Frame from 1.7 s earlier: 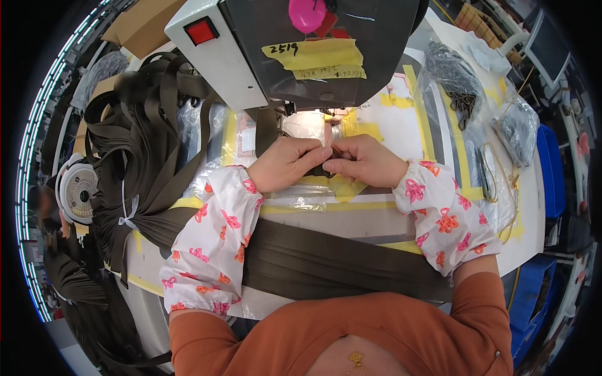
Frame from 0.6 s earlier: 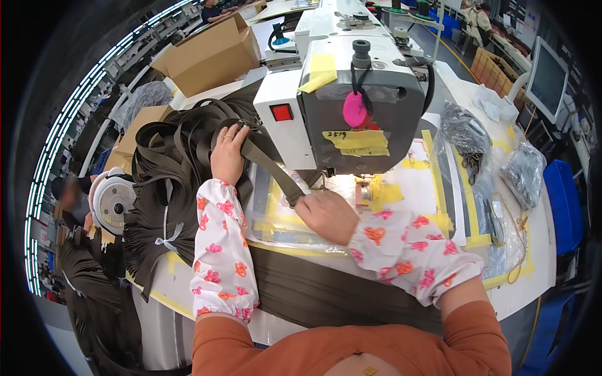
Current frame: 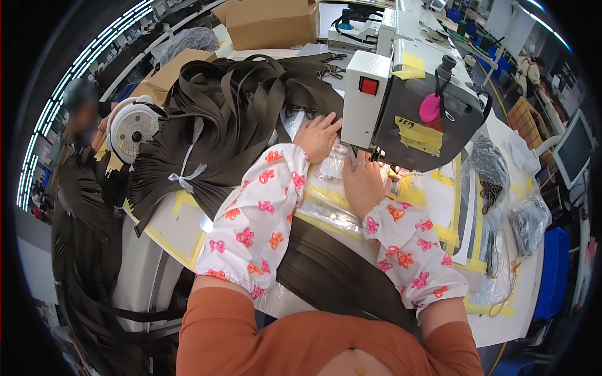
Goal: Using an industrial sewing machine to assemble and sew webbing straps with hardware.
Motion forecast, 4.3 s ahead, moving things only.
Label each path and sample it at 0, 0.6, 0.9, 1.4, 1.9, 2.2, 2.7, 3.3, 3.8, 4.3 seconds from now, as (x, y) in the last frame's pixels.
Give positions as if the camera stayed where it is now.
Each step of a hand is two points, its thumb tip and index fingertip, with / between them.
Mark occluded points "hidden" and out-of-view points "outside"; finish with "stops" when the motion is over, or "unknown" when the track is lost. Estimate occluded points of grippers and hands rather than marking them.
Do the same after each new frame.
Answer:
olive webbing strap with metal hook: (325, 98) (324, 111) (325, 112) (325, 114) (326, 116) (313, 114) (313, 114) hidden hidden hidden
olive webbing strap: hidden hidden hidden hidden hidden (351, 253) (347, 204) (317, 169) (318, 160) (317, 157)
left hand: (333, 139)/(339, 124) (333, 244)/(337, 228) (338, 172)/(344, 153) (351, 164)/(352, 149) (340, 148)/(339, 125) (344, 253)/(341, 242) (305, 159)/(289, 159) (391, 232)/(387, 225) (395, 232)/(388, 224) (400, 207)/(392, 202)
right hand: (352, 175)/(354, 159) (351, 274)/(355, 251) (334, 277)/(340, 248) (341, 278)/(345, 256) (357, 274)/(364, 259) (362, 259)/(367, 252) (407, 254)/(404, 260) (437, 204)/(437, 205) (477, 175)/(478, 172) (451, 203)/(451, 199)

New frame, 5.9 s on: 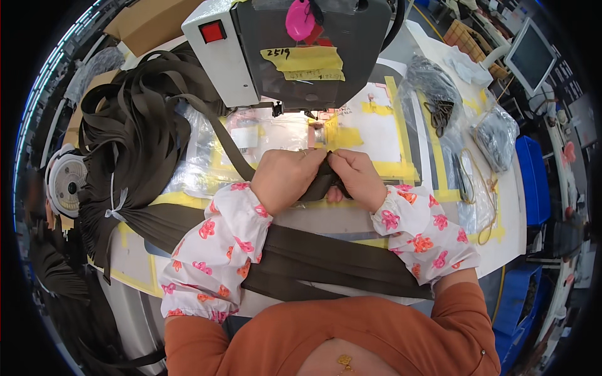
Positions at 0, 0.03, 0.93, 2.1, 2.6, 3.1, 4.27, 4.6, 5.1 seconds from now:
olive webbing strap: (226, 141) (226, 143) (228, 145) (239, 121) (236, 134) (234, 144) (244, 124) stops
metal snap hook: (331, 158) (331, 159) (326, 173) (325, 128) (344, 135) (330, 141) hidden hidden hidden
left hand: (316, 166)/(320, 151) (315, 168)/(320, 151) (317, 163)/(313, 164) (307, 150)/(312, 137) (314, 156)/(321, 140) (312, 156)/(318, 145) (304, 152)/(319, 143) (303, 148)/(314, 140) (302, 142)/(308, 135)
right hand: (330, 154)/(326, 174) (329, 154)/(326, 174) (330, 160)/(329, 163) (323, 142)/(335, 123) (332, 146)/(330, 123) (331, 148)/(327, 131) (337, 152)/(328, 141) stops

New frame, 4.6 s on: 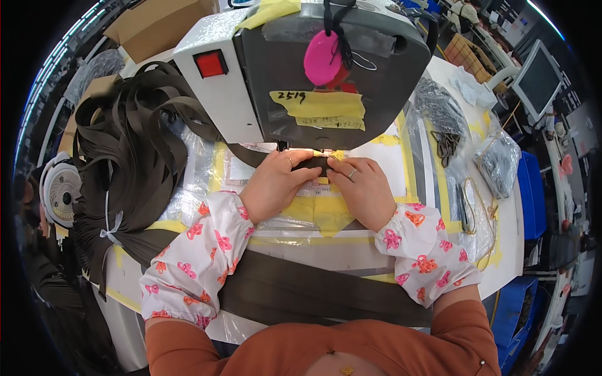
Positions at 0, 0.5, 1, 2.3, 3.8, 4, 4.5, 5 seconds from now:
olive webbing strap: (245, 155) (246, 152) (255, 143) (249, 152) (276, 138) (246, 149) (206, 110) (216, 116)
metal snap hook: hidden hidden hidden hidden hidden hidden (242, 140) (238, 165)
left hand: (307, 179)/(318, 171) (306, 173)/(311, 166) (313, 167)/(315, 165) (304, 184)/(308, 176) (195, 102)/(201, 88) (169, 132)/(172, 128) (192, 75)/(182, 75) (252, 277)/(252, 255)
right hand: (341, 186)/(333, 172) (342, 182)/(332, 169) (354, 170)/(337, 160) (339, 187)/(330, 172) (319, 160)/(315, 161) (322, 172)/(323, 169) (244, 180)/(242, 176) (279, 292)/(278, 267)

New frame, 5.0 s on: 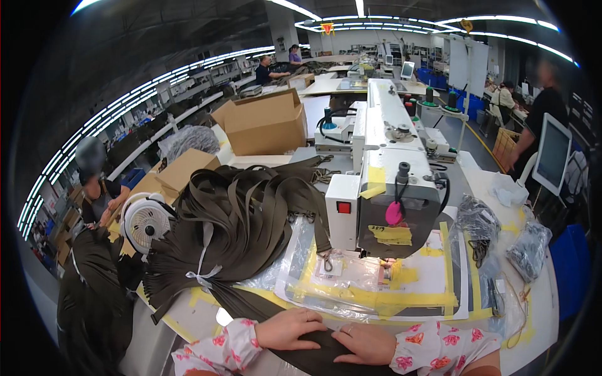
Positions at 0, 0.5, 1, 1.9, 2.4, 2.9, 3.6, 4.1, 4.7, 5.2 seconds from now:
olive webbing strap: hidden hidden (333, 340) (315, 270) (317, 269) (325, 262) (321, 254) (321, 264) (327, 268) (331, 267)
metal snap hook: hidden hidden hidden hidden hidden hidden (386, 285) (382, 292) (393, 305) (393, 306)
left hand: (319, 340)/(323, 326) (322, 338)/(326, 329) (318, 345)/(320, 338) (351, 300)/(359, 280) (390, 318)/(383, 309) (381, 314)/(385, 310) (374, 279)/(368, 279) (378, 288)/(375, 282) (388, 287)/(385, 277) (387, 298)/(386, 289)
right hand: (336, 356)/(340, 339) (338, 352)/(350, 339) (343, 356)/(348, 341) (368, 315)/(367, 325) (421, 288)/(425, 292) (471, 248)/(472, 246) (387, 287)/(385, 283) (381, 297)/(386, 291) (385, 300)/(391, 295) (393, 284)/(388, 293)

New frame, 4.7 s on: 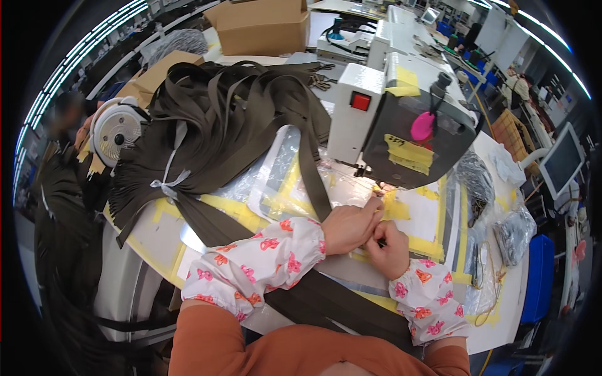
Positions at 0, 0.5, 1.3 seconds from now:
left hand: (379, 220)/(377, 207) (376, 233)/(376, 222) (368, 231)/(378, 218)
right hand: (372, 234)/(381, 231) (385, 218)/(376, 227) (384, 217)/(375, 232)

